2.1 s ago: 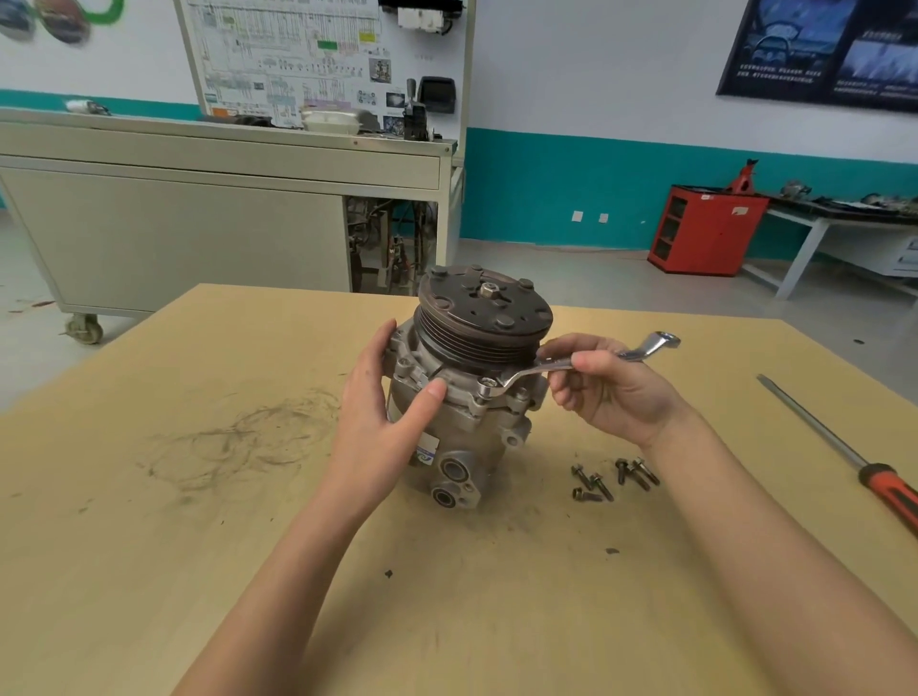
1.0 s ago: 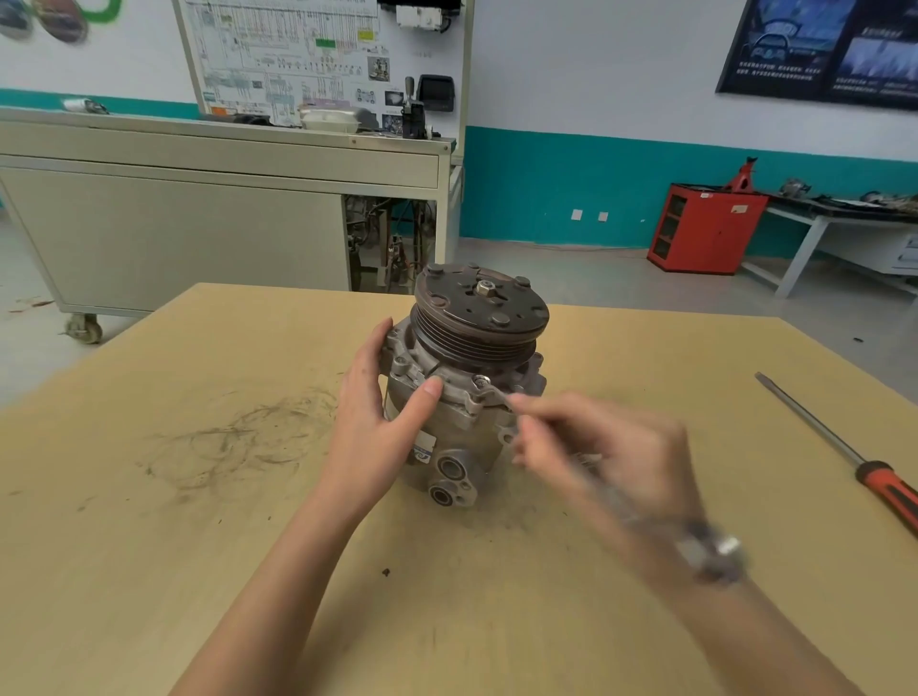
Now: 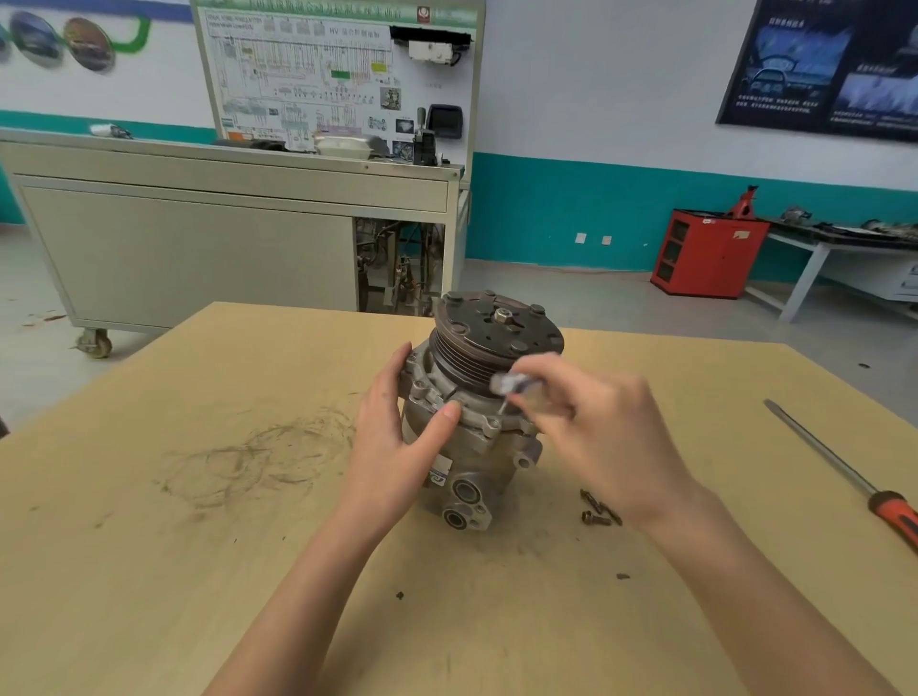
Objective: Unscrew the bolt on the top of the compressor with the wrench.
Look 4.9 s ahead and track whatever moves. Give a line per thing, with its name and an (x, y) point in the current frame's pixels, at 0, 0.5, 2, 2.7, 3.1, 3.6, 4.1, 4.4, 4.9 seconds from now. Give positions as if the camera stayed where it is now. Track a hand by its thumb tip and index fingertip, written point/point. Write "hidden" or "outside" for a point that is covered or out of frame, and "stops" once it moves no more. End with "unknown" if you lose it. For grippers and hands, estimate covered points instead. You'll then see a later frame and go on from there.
silver offset ring wrench: (522, 383) (635, 467) (403, 547) (580, 407) (536, 511) (420, 542) (583, 399) (569, 487) (418, 549)
short steel flange bolt: (503, 405) (630, 507) (604, 496) stops
steel flange bolt: hidden (495, 427) (476, 424) stops
left hand: (458, 403)/(411, 337) (424, 382)/(411, 319) (459, 404)/(411, 332) stops
right hand: (508, 390)/(507, 385) (624, 485)/(621, 491) (435, 488)/(460, 467) (567, 404)/(545, 395) (499, 441)/(513, 425) (423, 483)/(450, 466) (574, 389)/(546, 382) (522, 444)/(521, 423) (417, 486)/(447, 459)

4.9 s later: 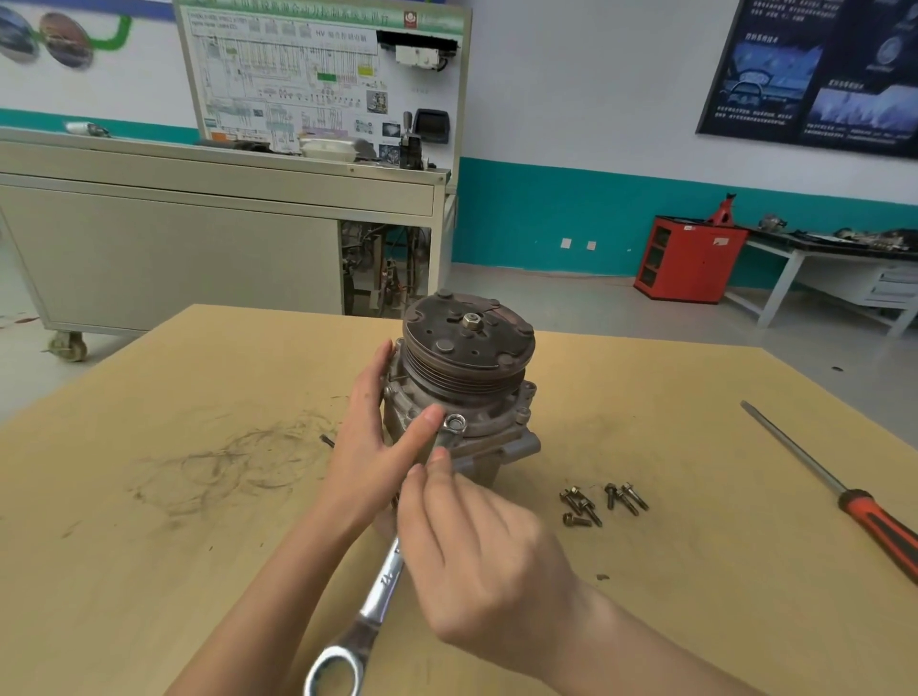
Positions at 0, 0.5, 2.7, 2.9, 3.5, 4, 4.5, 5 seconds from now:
silver offset ring wrench: (396, 552) (553, 416) (346, 503) (351, 520) (566, 417) (565, 498) (407, 536) (563, 411)
left hand: (438, 407)/(391, 336) (442, 405)/(388, 334) (454, 409)/(402, 327) (453, 418)/(410, 331) (455, 426)/(407, 314) (439, 385)/(391, 321) (432, 396)/(396, 336) (479, 412)/(386, 325)
right hand: (395, 488)/(426, 461) (547, 400)/(519, 398) (372, 460)/(398, 467) (366, 488)/(392, 472) (538, 406)/(517, 397) (501, 440)/(504, 422) (409, 487)/(426, 467) (547, 405)/(512, 394)

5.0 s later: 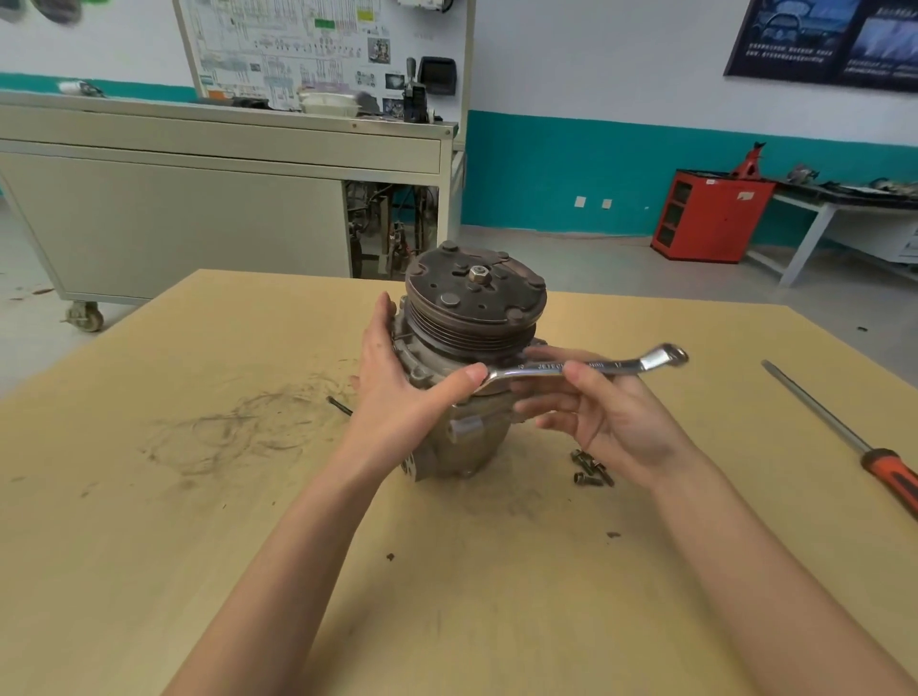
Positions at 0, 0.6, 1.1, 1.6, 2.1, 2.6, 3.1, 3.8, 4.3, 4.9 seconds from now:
silver offset ring wrench: (577, 369) (505, 495) (581, 379) (632, 377) (513, 475) (590, 382) (616, 371) (587, 377) (627, 368) (591, 432)
left hand: (488, 370)/(390, 282) (451, 366)/(399, 292) (472, 373)/(400, 290) (443, 355)/(398, 292) (443, 358)/(399, 295) (475, 371)/(397, 292) (430, 344)/(393, 290) stops
right hand: (559, 363)/(523, 351) (454, 430)/(485, 400) (563, 367)/(529, 362) (589, 342)/(550, 339) (447, 423)/(482, 392) (553, 361)/(533, 364) (561, 356)/(539, 335) (562, 372)/(538, 361) (582, 347)/(549, 357) (545, 398)/(512, 395)

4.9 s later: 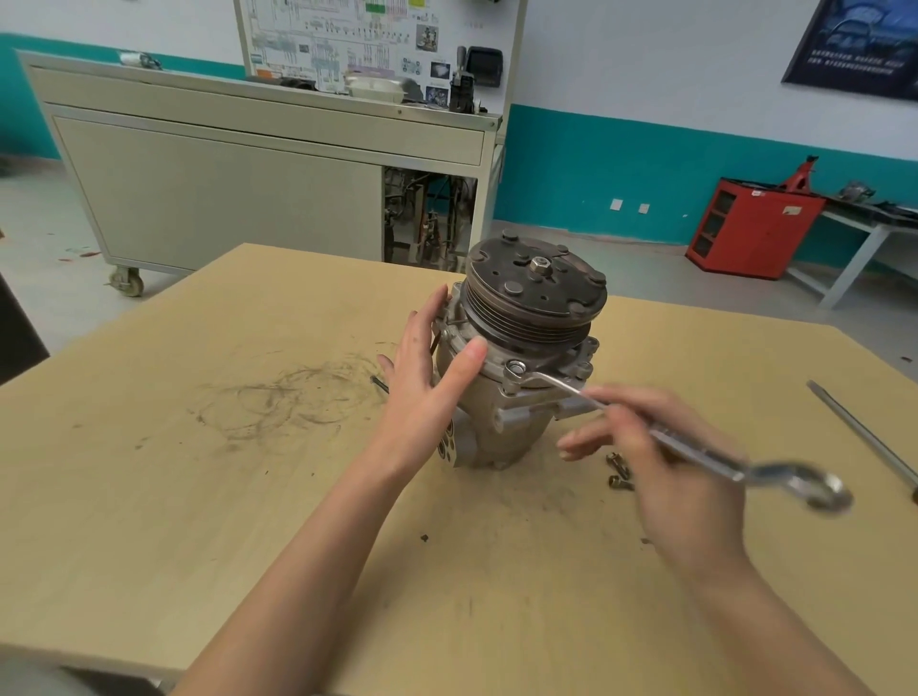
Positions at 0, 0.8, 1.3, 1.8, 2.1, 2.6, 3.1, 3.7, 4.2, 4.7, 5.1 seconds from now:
silver offset ring wrench: (653, 432) (594, 466) (456, 454) (652, 400) (618, 344) (482, 438) (454, 448) (707, 359) (499, 432) (535, 499) (631, 355)
left hand: (489, 338)/(456, 278) (482, 338)/(457, 282) (486, 335)/(460, 283) (491, 343)/(458, 281) (478, 337)/(456, 282) (478, 322)/(462, 280) (490, 331)/(462, 287) (462, 330)/(457, 286) (471, 328)/(459, 287) (471, 336)/(454, 288) (472, 337)/(457, 286)
right hand: (606, 394)/(571, 388) (543, 410)/(562, 388) (441, 411)/(485, 409) (617, 391)/(608, 385) (613, 341)/(584, 335) (479, 386)/(509, 424) (456, 406)/(483, 406) (661, 344)/(628, 346) (486, 388)/(513, 383) (504, 443)/(520, 411) (615, 363)/(592, 341)

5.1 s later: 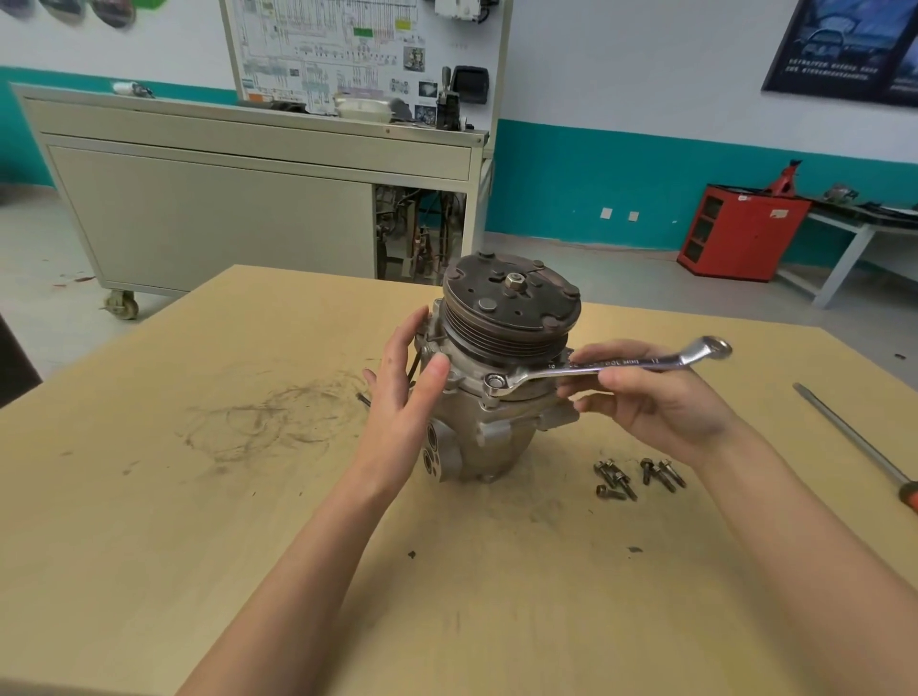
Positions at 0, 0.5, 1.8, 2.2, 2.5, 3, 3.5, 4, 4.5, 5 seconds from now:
silver offset ring wrench: (605, 366) (537, 495) (658, 391) (532, 501) (512, 513) (626, 383) (674, 360) (534, 504) (625, 397) (650, 358)
right hand: (592, 374)/(566, 353) (500, 434)/(519, 407) (588, 377)/(560, 365) (501, 438)/(516, 412) (494, 456)/(511, 423) (592, 385)/(568, 367) (614, 345)/(577, 351) (503, 448)/(518, 414) (599, 399)/(573, 380) (602, 347)/(572, 350)

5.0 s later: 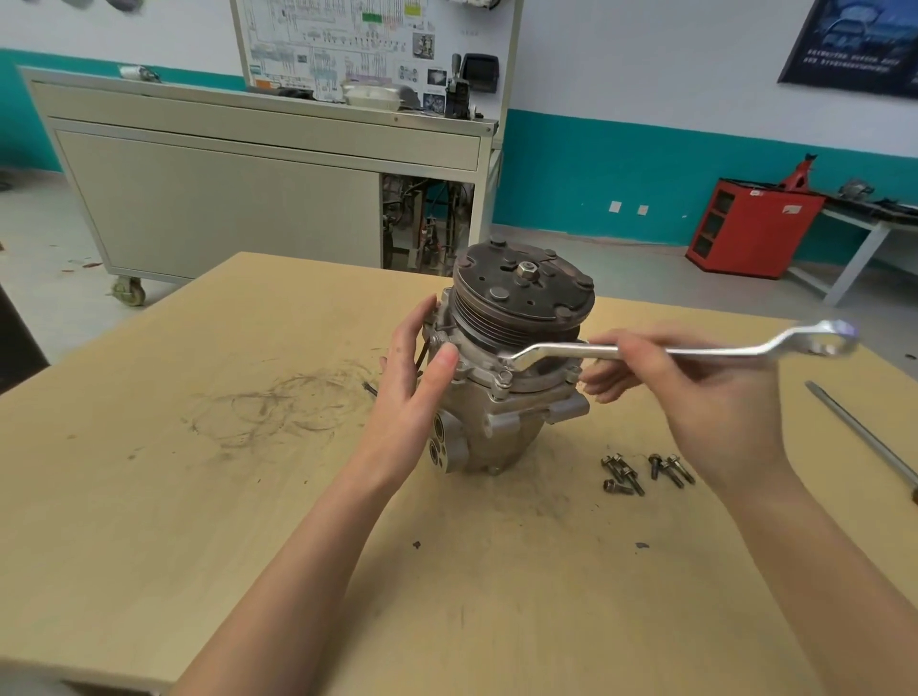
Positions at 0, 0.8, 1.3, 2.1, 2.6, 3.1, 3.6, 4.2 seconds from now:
silver offset ring wrench: (667, 352) (502, 485) (637, 428) (477, 486) (572, 492) (617, 338) (482, 473) (627, 459)
right hand: (617, 340)/(586, 342) (474, 416)/(514, 398) (601, 420)/(567, 398) (472, 430)/(494, 402) (529, 459)/(522, 424) (601, 332)/(578, 326) (490, 422)/(502, 406) (563, 425)/(540, 411)

